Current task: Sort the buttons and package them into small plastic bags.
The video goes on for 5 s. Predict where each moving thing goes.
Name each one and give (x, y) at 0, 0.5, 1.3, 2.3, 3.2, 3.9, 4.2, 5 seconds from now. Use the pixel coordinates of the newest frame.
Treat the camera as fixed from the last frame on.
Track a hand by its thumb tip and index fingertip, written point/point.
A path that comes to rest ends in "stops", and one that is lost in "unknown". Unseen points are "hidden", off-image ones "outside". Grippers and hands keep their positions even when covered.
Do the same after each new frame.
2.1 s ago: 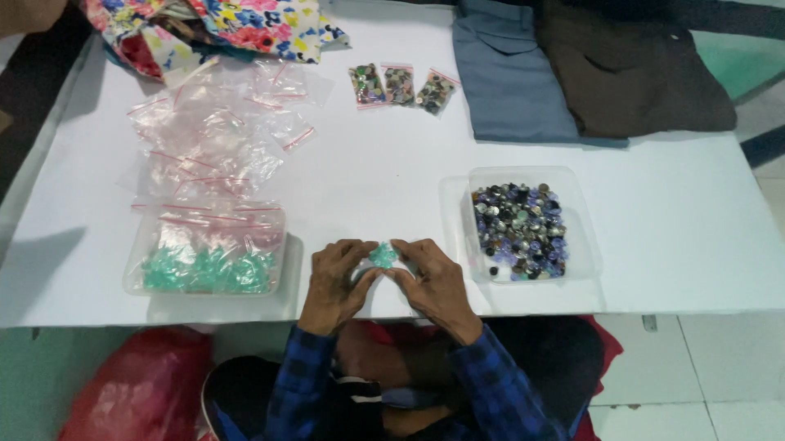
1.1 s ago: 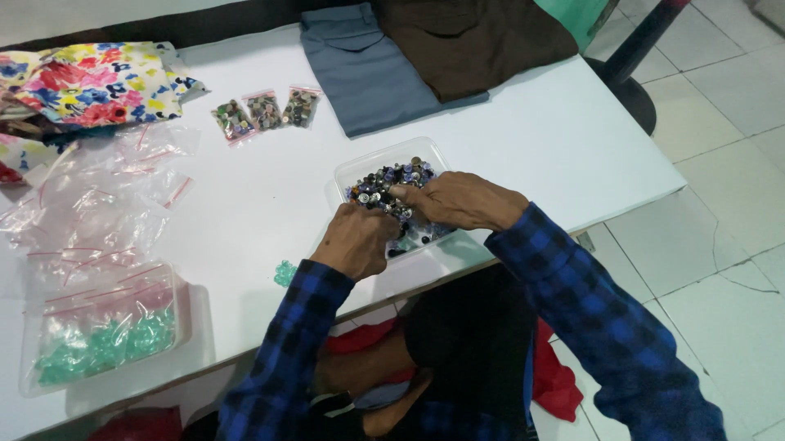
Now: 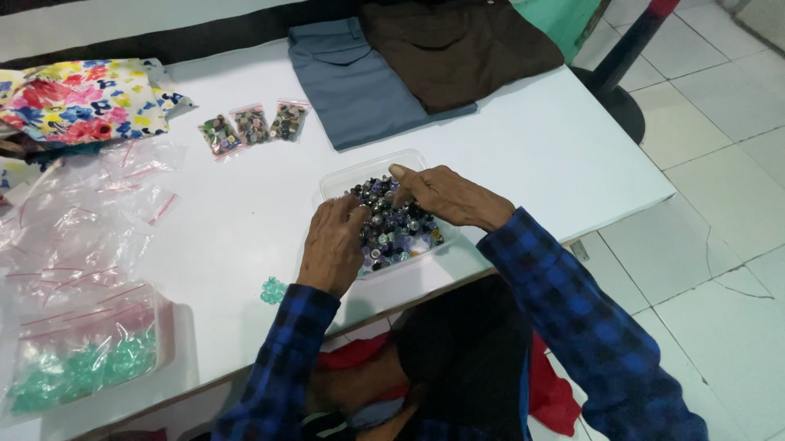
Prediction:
left hand: (351, 234)/(366, 216) (353, 232)/(367, 227) (374, 240)/(369, 222) (369, 234)/(368, 223) (353, 223)/(359, 209) stops
right hand: (392, 164)/(388, 208) (410, 233)/(405, 229) (375, 224)/(367, 218) (408, 247)/(401, 247) (393, 253)/(373, 247) (410, 231)/(392, 230) (395, 227)/(377, 221) (419, 186)/(400, 185)

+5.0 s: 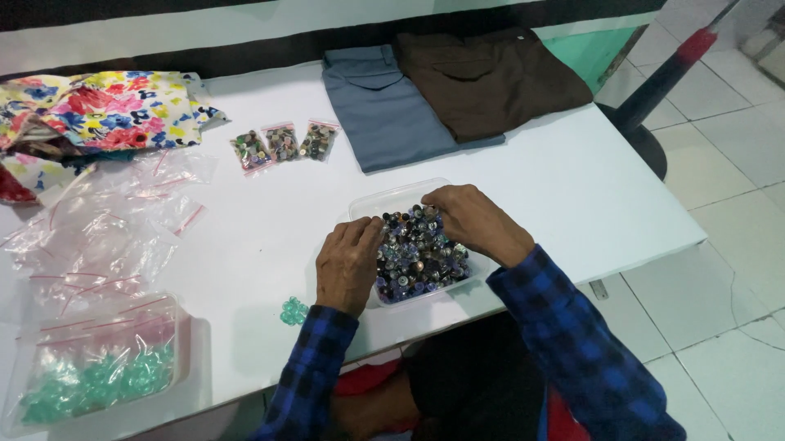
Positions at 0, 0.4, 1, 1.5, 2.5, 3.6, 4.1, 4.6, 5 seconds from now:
bunch of translucent green buttons: (293, 311) (293, 311) (293, 311) (293, 311) (288, 333) (295, 325) stops
small clear zip bag with red seal: (179, 214) (179, 214) (179, 214) (179, 214) (179, 214) (179, 214) (206, 229) (235, 230) (253, 300)
left hand: (379, 236)/(381, 221) (379, 238)/(381, 223) (380, 239)/(383, 230) (351, 248)/(350, 239) (283, 346)/(276, 331) (256, 335)/(255, 315) (272, 354)/(257, 327) (254, 336)/(252, 328) (234, 332)/(203, 308)
right hand: (442, 205)/(422, 203) (430, 204)/(417, 206) (435, 227)/(427, 224) (388, 240)/(380, 231) (288, 351)/(287, 319) (273, 321)/(273, 303) (208, 246)/(206, 239) (236, 241)/(228, 238) (268, 324)/(266, 320)

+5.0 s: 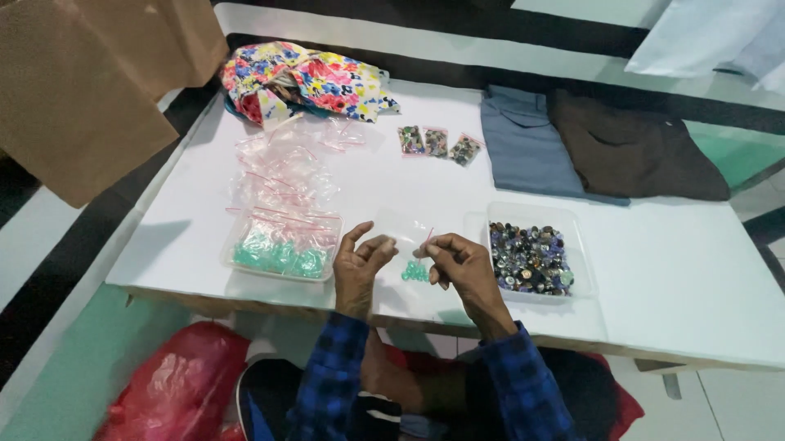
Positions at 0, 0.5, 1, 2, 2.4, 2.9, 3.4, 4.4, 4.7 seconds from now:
small clear zip bag with red seal: (404, 233) (419, 245) (435, 244) (428, 276) (413, 262) (400, 262) (399, 261) (407, 249) (395, 247)
left hand: (392, 246)/(370, 222) (444, 254)/(432, 251) (422, 251)/(421, 249) (427, 284)/(431, 284) (408, 268)/(404, 263) (400, 272)/(400, 266) (401, 266)/(399, 259) (399, 260)/(397, 242) (389, 259)/(387, 240)
right hand: (429, 246)/(422, 245) (440, 255)/(430, 252) (444, 267)/(426, 256) (446, 281)/(431, 276) (439, 265)/(424, 243) (436, 269)/(427, 257) (434, 268)/(426, 260) (439, 240)/(433, 228) (429, 262)/(414, 256)

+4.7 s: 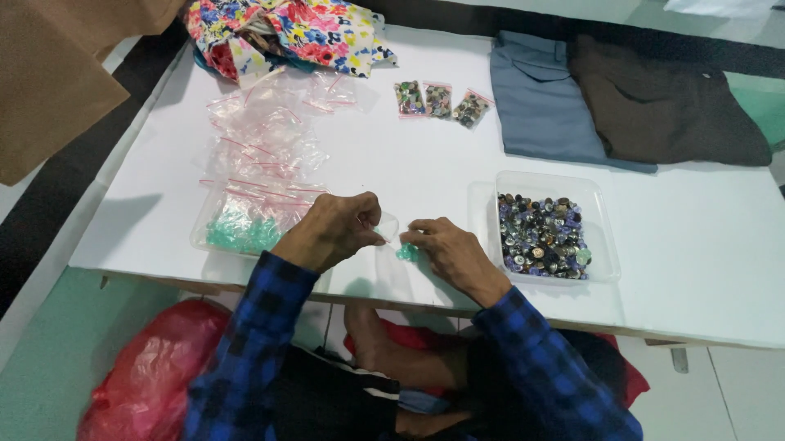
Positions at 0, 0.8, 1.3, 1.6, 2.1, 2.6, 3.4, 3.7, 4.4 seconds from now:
bunch of translucent green buttons: (408, 252) (404, 254) (405, 251) (402, 252) (402, 252) (397, 254) (371, 223) (372, 222) hidden
right hand: (421, 247)/(404, 240) (400, 227)/(389, 213) (411, 259)/(407, 245) (421, 251)/(418, 240) (390, 227)/(383, 202) (412, 257)/(401, 242) (409, 235)/(399, 227) (404, 260)/(394, 251) (392, 226)/(374, 207)

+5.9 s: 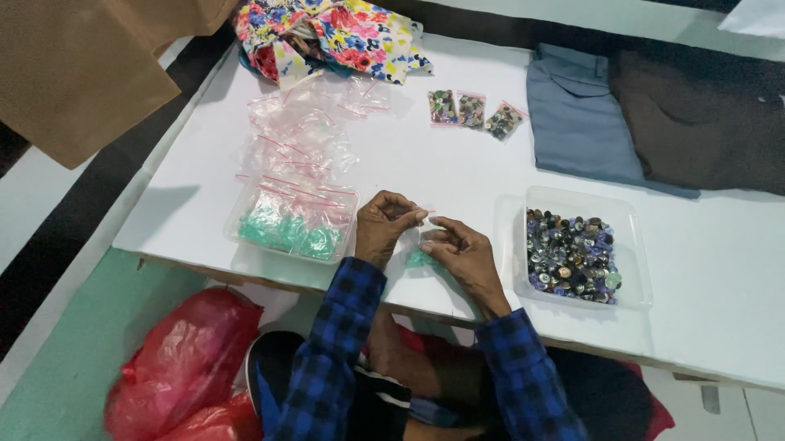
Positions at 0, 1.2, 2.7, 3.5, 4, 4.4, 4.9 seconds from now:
bunch of translucent green buttons: (418, 258) (431, 264) (330, 236) hidden hidden hidden hidden
small clear zip bag with red seal: (420, 241) (436, 243) (341, 217) (330, 221) stops
left hand: (426, 214)/(409, 205) (433, 221)/(417, 208) (340, 247)/(332, 242) (307, 223)/(282, 207) (313, 221)/(283, 206) (314, 217)/(282, 200) (313, 221)/(288, 199)
right hand: (424, 250)/(431, 218) (438, 237)/(437, 229) (337, 237)/(344, 225) (324, 250)/(323, 212) (318, 253)/(320, 208) (320, 256)/(323, 211) (326, 257)/(322, 210)

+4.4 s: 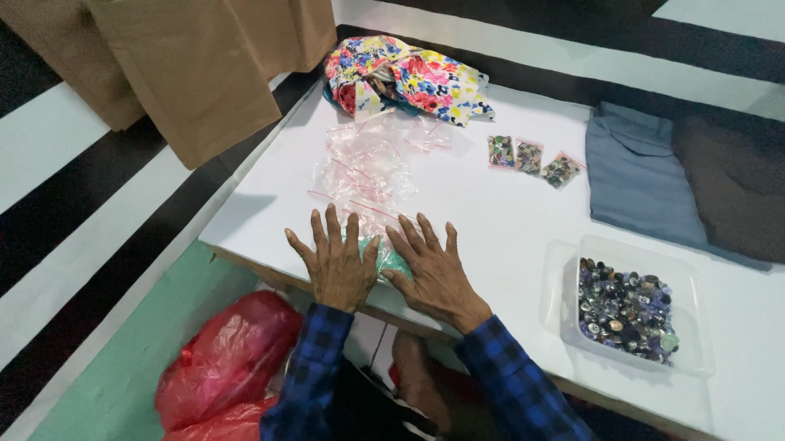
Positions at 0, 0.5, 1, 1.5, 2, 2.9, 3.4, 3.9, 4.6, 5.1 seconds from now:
left hand: (380, 236)/(352, 218) (378, 240)/(357, 217) (393, 273)/(395, 264) (393, 275)/(393, 258) (397, 275)/(394, 258) (511, 289)/(519, 273) (603, 323)/(619, 307) (611, 300)/(620, 293) (630, 279)/(648, 267) (631, 297)/(633, 292)
right hand: (382, 272)/(388, 232) (387, 274)/(388, 230) (404, 274)/(390, 247) (403, 277)/(391, 246) (406, 275)/(391, 245) (549, 276)/(550, 254) (666, 312)/(647, 289) (659, 294)/(644, 278) (680, 279)/(677, 258) (646, 307)/(632, 295)

